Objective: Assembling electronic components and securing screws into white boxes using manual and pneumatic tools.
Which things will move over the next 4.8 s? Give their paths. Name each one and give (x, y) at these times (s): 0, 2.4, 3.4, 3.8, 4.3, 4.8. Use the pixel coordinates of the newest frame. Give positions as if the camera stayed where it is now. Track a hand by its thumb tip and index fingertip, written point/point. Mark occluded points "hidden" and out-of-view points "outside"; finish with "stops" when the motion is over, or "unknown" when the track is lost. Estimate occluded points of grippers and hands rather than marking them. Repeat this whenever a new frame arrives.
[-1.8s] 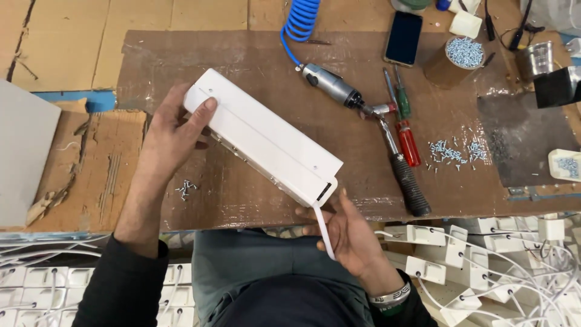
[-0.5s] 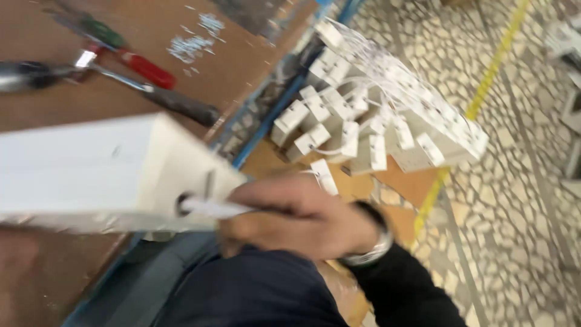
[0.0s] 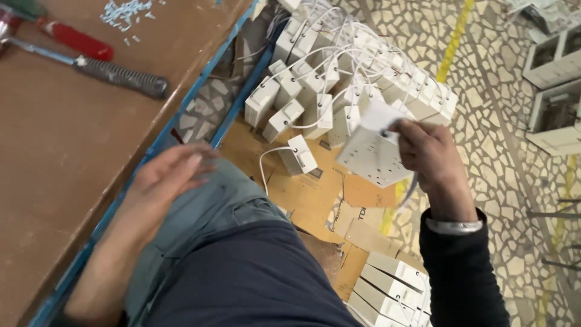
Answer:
left hand: (191, 159)/(207, 151) outside outside outside outside outside
right hand: (403, 126)/(389, 138) (139, 227)/(138, 218) (141, 204)/(146, 193) (128, 215)/(133, 203) (96, 196)/(97, 182) (85, 152)/(97, 140)

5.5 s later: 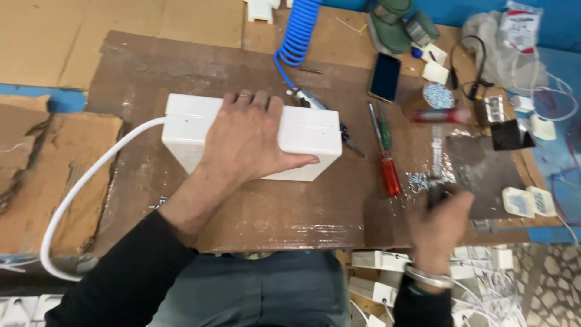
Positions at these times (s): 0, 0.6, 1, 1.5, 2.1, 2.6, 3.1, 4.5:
white metal box with cord: (254, 136) (252, 137) (252, 137) (253, 136) (253, 132) (255, 139) (257, 134) (277, 145)
red-headed mallet with black grip: (437, 173) (362, 191) (363, 189) (358, 185) (339, 202) (301, 203) (220, 192) (361, 162)
left hand: (312, 163)/(268, 110) (311, 165)/(267, 110) (311, 164)/(265, 109) (310, 163)/(267, 109) (308, 160)/(267, 107) (216, 108)/(204, 94) (135, 89)/(158, 92) (155, 91)/(180, 107)
right hand: (417, 197)/(440, 187) (347, 198)/(344, 215) (352, 200)/(345, 213) (352, 194)/(342, 210) (323, 213)/(325, 221) (291, 216)/(287, 221) (214, 208)/(223, 209) (306, 180)/(317, 140)

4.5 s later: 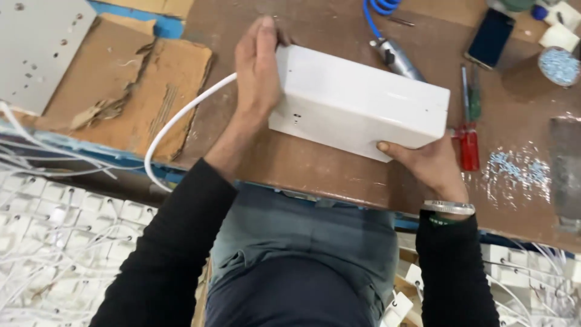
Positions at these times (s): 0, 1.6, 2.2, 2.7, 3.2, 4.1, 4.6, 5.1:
white metal box with cord: (359, 104) (352, 104) (352, 104) (352, 104) (352, 104) (368, 115) (364, 114) (362, 111)
silver pneumatic screwdriver with blue hose: (401, 64) hidden (368, 54) (345, 55) (340, 54) outside outside outside
small silver screw: hidden hidden (308, 134) (301, 131) (300, 131) (298, 79) stops
left hand: (264, 22)/(279, 44) (232, 136)/(224, 129) (298, 143)/(298, 124) (294, 140)/(294, 123) (292, 140)/(292, 122) (306, 90)/(274, 48) (303, 85)/(272, 47) (302, 86)/(267, 43)

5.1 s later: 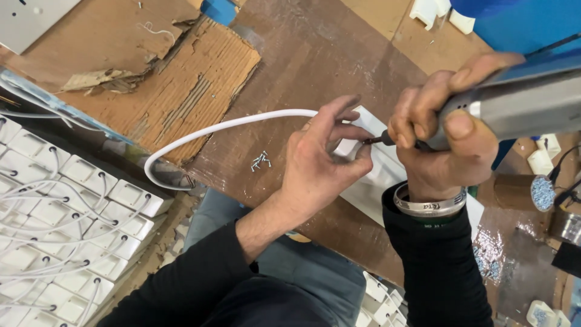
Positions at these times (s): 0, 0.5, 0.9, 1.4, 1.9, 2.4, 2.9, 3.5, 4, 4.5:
white metal box with cord: (386, 171) (387, 172) (388, 173) (389, 173) (390, 183) (390, 183) (390, 183) (390, 183) (390, 183) (397, 176)
silver pneumatic screwdriver with blue hose: (508, 107) (500, 109) (496, 107) (505, 92) (546, 96) (577, 307) outside outside outside outside
small silver screw: hidden hidden hidden hidden hidden hidden (445, 307) (466, 314) (469, 309) (505, 245)
left hand: (366, 151)/(355, 95) (366, 153)/(350, 91) (368, 153)/(351, 93) (370, 155)/(356, 94) (317, 146)/(319, 117) (264, 171)/(266, 168) (424, 304)/(435, 292) (444, 309)/(454, 301) (450, 305)/(469, 274) (485, 246)/(531, 213)
right hand: (456, 117)/(465, 80) (442, 122)/(450, 89) (435, 119)/(446, 87) (442, 109)/(444, 80) (508, 112)/(482, 102) outside outside outside outside outside

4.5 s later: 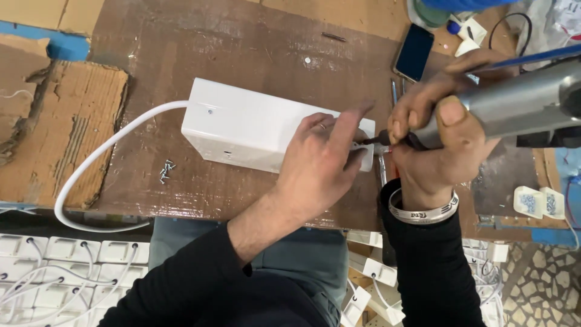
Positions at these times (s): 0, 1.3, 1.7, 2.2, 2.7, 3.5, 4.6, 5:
white metal box with cord: (275, 125) (274, 122) (271, 120) (276, 120) (285, 149) (290, 152) (290, 172) (288, 166)
silver pneumatic screwdriver with blue hose: (504, 109) (472, 93) (470, 90) (483, 83) (490, 72) (347, 94) stops
small silver screw: (355, 144) hidden hidden hidden (361, 160) hidden hidden hidden
left hand: (362, 154)/(369, 103) (354, 146)/(349, 88) (355, 152)/(345, 86) (357, 155)/(350, 90) (333, 154)/(335, 91) (215, 157)/(182, 107) (146, 185)/(146, 134) (163, 188)/(156, 177)
right hand: (447, 107)/(461, 73) (399, 108)/(409, 77) (401, 104)/(410, 70) (398, 98)/(420, 73) (417, 94)/(440, 56) (350, 122)/(357, 124) (319, 210)/(335, 175) (317, 204)/(338, 171)

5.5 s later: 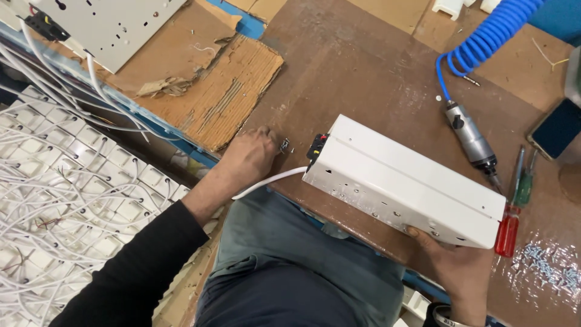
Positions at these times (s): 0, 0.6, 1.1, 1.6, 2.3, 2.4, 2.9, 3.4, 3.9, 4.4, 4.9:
white metal box with cord: (404, 183) (404, 187) (410, 187) (410, 187) (410, 187) (410, 187) (410, 187) (410, 187) (410, 187) (400, 173) (384, 178)
silver pneumatic screwdriver with blue hose: (471, 138) (471, 138) (471, 138) (471, 138) outside outside outside outside outside outside outside
small silver screw: hidden hidden (341, 225) (386, 243) (452, 271) (466, 264) (459, 263) (454, 261) (468, 260) (521, 194) (493, 186)
left hand: (272, 148)/(265, 149) (270, 142)/(269, 133) (335, 228)/(339, 219) (416, 277)/(426, 272) (440, 273)/(449, 267) (448, 269)/(457, 261) (443, 265)/(451, 258) (439, 261)/(446, 255) (457, 264)/(472, 237) (501, 230)/(521, 152) (465, 238)/(466, 174)
right hand: (410, 230)/(445, 207) (434, 250)/(468, 210) (505, 235)/(524, 228) (475, 170)/(516, 155) outside outside outside outside outside outside outside

